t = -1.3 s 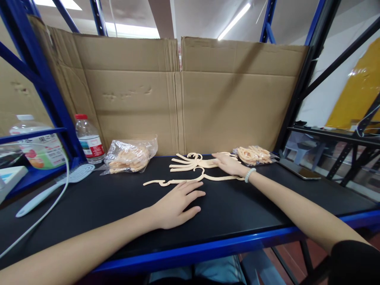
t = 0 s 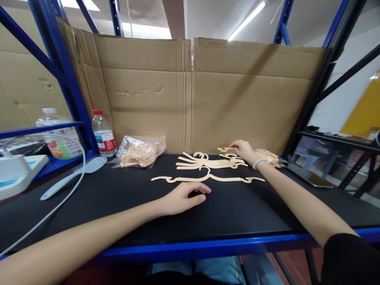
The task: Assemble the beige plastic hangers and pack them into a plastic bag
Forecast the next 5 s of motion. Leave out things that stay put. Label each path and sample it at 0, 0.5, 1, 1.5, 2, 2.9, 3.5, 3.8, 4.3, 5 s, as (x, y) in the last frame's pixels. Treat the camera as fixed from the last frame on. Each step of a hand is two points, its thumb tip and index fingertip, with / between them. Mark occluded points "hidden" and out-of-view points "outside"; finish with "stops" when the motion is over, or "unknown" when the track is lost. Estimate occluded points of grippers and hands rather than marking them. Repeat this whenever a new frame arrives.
beige plastic hanger: (203, 164) (203, 164) (203, 164) (209, 154) (216, 164) (212, 171) (209, 163) (213, 155) (208, 176) (209, 177)
beige hanger end piece: (226, 150) (199, 179) (164, 153) (163, 156) (165, 167) (165, 169) (159, 167) (161, 167) (163, 182) (164, 182)
left hand: (207, 197)/(212, 193) (202, 184)/(201, 185) (174, 156)/(175, 157) (176, 162)/(174, 161) (176, 174)/(172, 173) (178, 180)/(171, 177) (177, 177)/(169, 175) (179, 174)/(174, 175) (190, 211)/(197, 213) (189, 204)/(196, 200)
right hand: (233, 148)/(229, 149) (206, 167)/(200, 168) (215, 167)/(216, 168) (221, 159)/(218, 157) (225, 167)/(221, 167) (225, 171)/(220, 172) (224, 172)/(217, 168) (226, 167)/(219, 162) (220, 181)/(219, 185) (222, 182)/(221, 182)

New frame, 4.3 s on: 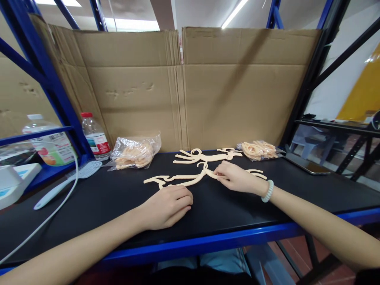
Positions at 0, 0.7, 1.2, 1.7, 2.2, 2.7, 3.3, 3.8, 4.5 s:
left hand: (189, 208)/(196, 210) (187, 202)/(194, 197) (187, 200)/(194, 192) stops
right hand: (218, 176)/(217, 180) (220, 177)/(219, 177) (222, 173)/(220, 174) (221, 172)/(220, 173) (222, 172)/(220, 172) (223, 171)/(220, 172) (223, 172)/(220, 171) (223, 172)/(220, 171) (225, 166)/(222, 161)

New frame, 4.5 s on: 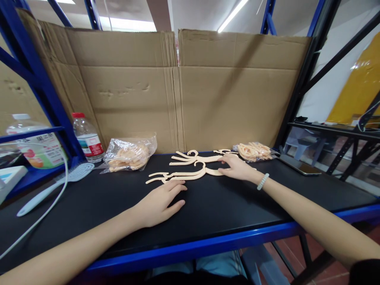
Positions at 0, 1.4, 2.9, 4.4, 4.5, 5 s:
beige plastic hanger: (197, 160) (197, 160) (205, 147) (209, 169) stops
beige hanger end piece: hidden (202, 158) (153, 163) (159, 170) stops
left hand: (183, 201)/(189, 192) (185, 183)/(191, 184) (166, 169)/(162, 167) (171, 180)/(165, 178) stops
right hand: (221, 168)/(219, 163) (206, 155)/(206, 157) (216, 155)/(213, 153) (222, 171)/(215, 169) (222, 170)/(215, 169) (221, 173)/(214, 172)

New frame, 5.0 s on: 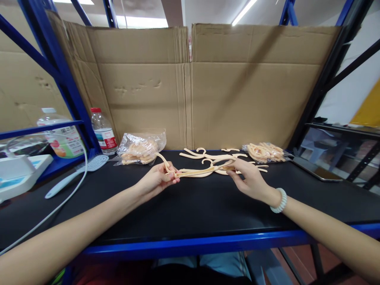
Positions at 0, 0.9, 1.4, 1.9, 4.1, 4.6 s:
beige plastic hanger: (217, 168) (221, 149) (213, 171) stops
beige hanger end piece: (167, 165) (165, 160) (168, 176) stops
left hand: (179, 177)/(172, 173) (180, 170)/(180, 172) (189, 196)/(194, 198) (190, 197)/(197, 195) (229, 218)/(228, 201) (208, 196)/(200, 200)
right hand: (230, 171)/(222, 170) (231, 164)/(226, 157) (228, 178)/(223, 180) (230, 176)/(228, 178) (192, 222)/(178, 208) (212, 154)/(210, 159)

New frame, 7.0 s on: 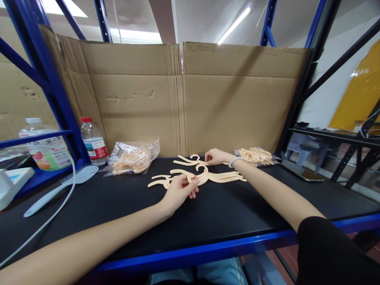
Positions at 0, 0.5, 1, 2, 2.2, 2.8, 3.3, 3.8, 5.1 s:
beige plastic hanger: (198, 162) (199, 154) (210, 159) (211, 171) (211, 171) (210, 177) (209, 176) (210, 170) (209, 179)
beige hanger end piece: (185, 174) (168, 158) (160, 168) (162, 168) (162, 168) (162, 169) (160, 168) (157, 170) (160, 190)
left hand: (201, 179)/(198, 181) (186, 163)/(182, 162) (175, 172)/(172, 176) (171, 177)/(167, 177) (172, 179)/(168, 179) (174, 182)/(167, 181) (174, 181)/(165, 179) (173, 180)/(163, 178) (187, 210)/(193, 205)
right hand: (209, 164)/(207, 163) (207, 158)/(208, 157) (216, 166)/(218, 169) (217, 175)/(214, 178) (217, 174)/(215, 178) (216, 181)/(211, 182) (214, 182)/(210, 183) (214, 179)/(209, 175) (216, 183)/(215, 182)

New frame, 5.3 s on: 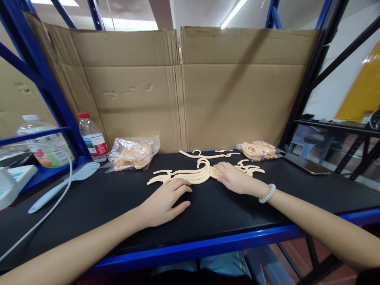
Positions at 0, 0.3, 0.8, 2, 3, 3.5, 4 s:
left hand: (188, 202)/(195, 195) (189, 202)/(196, 193) (189, 203)/(196, 192) (189, 206)/(197, 187) (188, 205)/(197, 188) stops
right hand: (218, 176)/(215, 173) (219, 175)/(214, 171) (218, 174)/(214, 170) (218, 174)/(213, 169) (219, 173)/(214, 169) (219, 173)/(214, 169) (224, 160)/(220, 154)

